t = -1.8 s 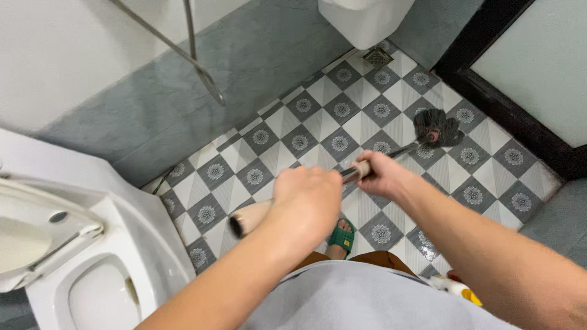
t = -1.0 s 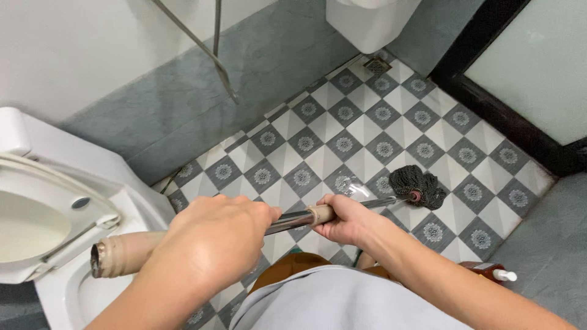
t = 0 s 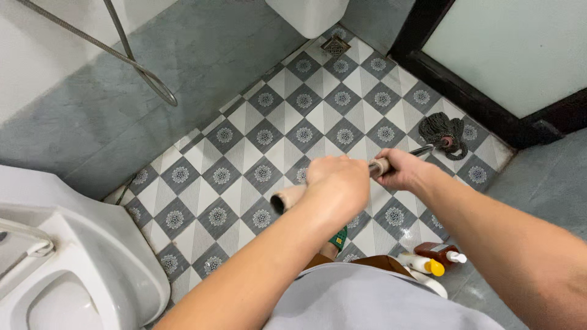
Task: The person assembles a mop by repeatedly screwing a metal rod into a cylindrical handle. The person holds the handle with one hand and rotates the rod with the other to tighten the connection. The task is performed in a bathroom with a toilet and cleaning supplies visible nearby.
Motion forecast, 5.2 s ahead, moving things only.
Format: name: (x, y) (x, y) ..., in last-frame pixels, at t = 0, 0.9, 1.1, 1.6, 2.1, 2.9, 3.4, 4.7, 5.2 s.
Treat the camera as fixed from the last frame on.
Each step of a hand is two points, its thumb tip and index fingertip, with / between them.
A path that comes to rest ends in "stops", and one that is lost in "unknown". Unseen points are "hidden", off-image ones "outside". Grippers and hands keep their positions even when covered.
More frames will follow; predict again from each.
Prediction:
grey string mop with metal handle: (379, 167) (242, 228) (261, 226) (397, 198) (462, 175) (332, 200) outside outside outside
left hand: (350, 189)/(353, 185) (124, 279)/(161, 248) (166, 267)/(190, 244) (371, 222)/(364, 214) (454, 184)/(452, 176) (262, 242)/(275, 233) outside outside outside
right hand: (377, 156)/(375, 160) (262, 206)/(258, 212) (278, 204)/(275, 209) (389, 188)/(391, 190) (449, 169)/(447, 173) (333, 178)/(333, 183) (184, 328)/outside (209, 315)/(215, 320) outside

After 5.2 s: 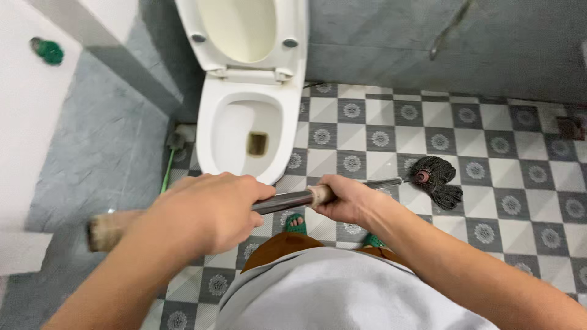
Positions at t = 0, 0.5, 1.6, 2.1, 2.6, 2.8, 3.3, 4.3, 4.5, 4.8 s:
grey string mop with metal handle: (318, 194) (293, 187) (401, 153) (320, 176) (247, 203) (255, 196) (339, 143) (312, 169) (314, 171) (352, 164)
left hand: (259, 220)/(268, 200) (227, 217)/(238, 196) (368, 164)/(371, 162) (262, 204)/(271, 197) (151, 256)/(171, 221) (169, 246)/(189, 216) (291, 156)/(296, 152) (253, 185)/(264, 176) (253, 185)/(266, 172) (298, 169)/(314, 160)
right hand: (319, 181)/(316, 187) (297, 174)/(295, 181) (395, 145)/(393, 153) (319, 164)/(318, 170) (250, 185)/(246, 190) (261, 180)/(257, 185) (338, 136)/(336, 142) (315, 161)/(312, 167) (316, 162)/(311, 168) (352, 155)/(347, 160)

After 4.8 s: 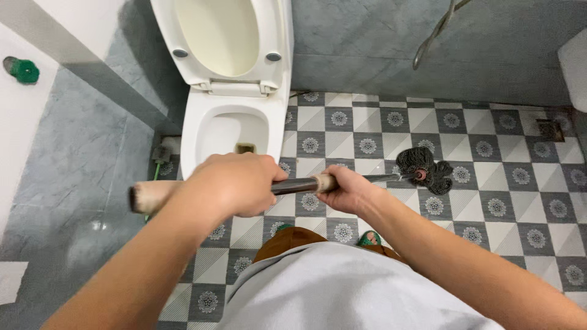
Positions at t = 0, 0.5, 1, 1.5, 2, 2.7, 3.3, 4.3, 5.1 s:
grey string mop with metal handle: (324, 183) (382, 174) (429, 180) (375, 174) (327, 112) (416, 74) (415, 78) (426, 49) (397, 66)
left hand: (264, 200)/(282, 187) (345, 187)/(345, 183) (401, 200)/(404, 190) (339, 189)/(341, 179) (279, 111)/(290, 104) (393, 54)/(392, 57) (387, 70)/(388, 71) (400, 23)/(399, 32) (367, 37)/(368, 47)
right hand: (326, 170)/(321, 175) (377, 164)/(373, 168) (419, 169)/(418, 175) (366, 166)/(364, 172) (322, 114)/(319, 122) (410, 81)/(406, 87) (411, 85)/(408, 91) (423, 60)/(418, 66) (393, 78)/(390, 85)

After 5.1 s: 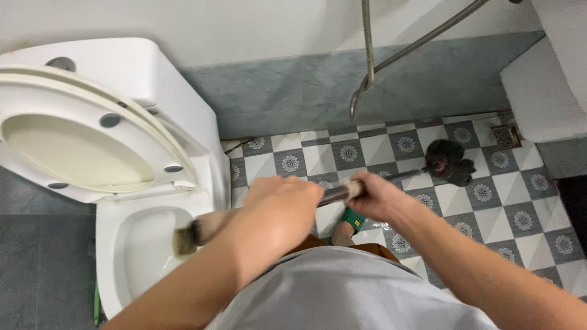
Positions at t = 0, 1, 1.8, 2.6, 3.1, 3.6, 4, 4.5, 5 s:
grey string mop with metal handle: (352, 190) (416, 205) (365, 225) (322, 256) (458, 251) (543, 250) (506, 280) outside outside
left hand: (305, 206)/(309, 207) (390, 228)/(387, 219) (314, 248)/(318, 247) (247, 288)/(260, 284) (441, 284)/(438, 276) (556, 288)/(548, 273) (512, 329)/(504, 320) outside outside
right hand: (352, 177)/(350, 183) (411, 188)/(405, 192) (364, 207)/(361, 211) (325, 230)/(322, 234) (437, 226)/(434, 230) (507, 226)/(506, 231) (477, 251)/(473, 254) (407, 329)/outside (421, 328)/outside

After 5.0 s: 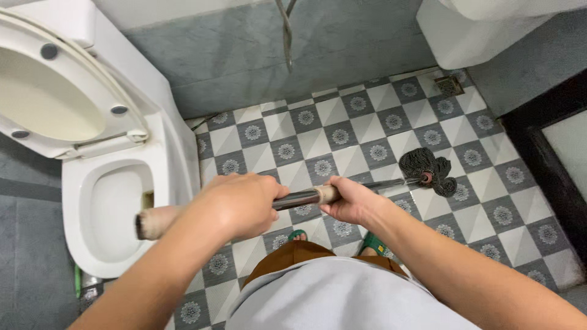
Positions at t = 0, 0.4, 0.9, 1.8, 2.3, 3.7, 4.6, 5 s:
grey string mop with metal handle: (325, 194) (401, 178) (445, 167) (331, 209) (377, 212) (383, 201) (502, 207) (545, 216)
left hand: (272, 218)/(284, 206) (364, 188)/(367, 183) (427, 173)/(429, 170) (278, 223)/(293, 206) (333, 212)/(338, 211) (344, 195)/(359, 181) (484, 199)/(483, 196) (541, 213)/(541, 208)
right hand: (327, 182)/(323, 186) (393, 170)/(391, 175) (435, 162)/(433, 166) (333, 197)/(329, 202) (374, 201)/(369, 205) (379, 192)/(372, 196) (490, 201)/(485, 203) (528, 209)/(519, 209)

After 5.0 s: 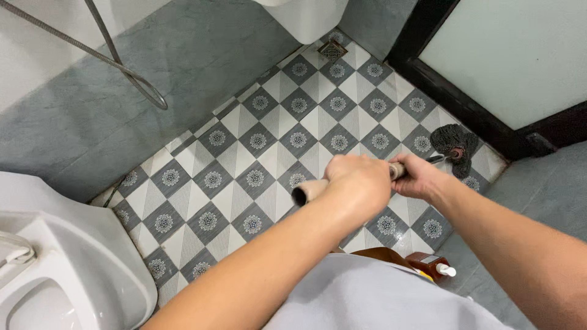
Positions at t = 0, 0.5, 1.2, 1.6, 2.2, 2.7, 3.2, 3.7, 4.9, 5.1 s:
grey string mop with metal handle: (395, 171) (335, 186) (374, 176) (433, 162) (423, 171) (246, 318) outside (283, 291) outside outside
left hand: (373, 190)/(374, 181) (276, 209)/(284, 199) (325, 198)/(330, 189) (414, 166)/(412, 158) (402, 181)/(401, 175) outside outside outside outside outside
right hand: (390, 160)/(385, 164) (338, 171)/(334, 177) (371, 167)/(369, 171) (425, 156)/(420, 159) (417, 163)/(412, 168) (254, 278)/(253, 284) (241, 309)/(241, 316) (292, 255)/(293, 261) outside outside

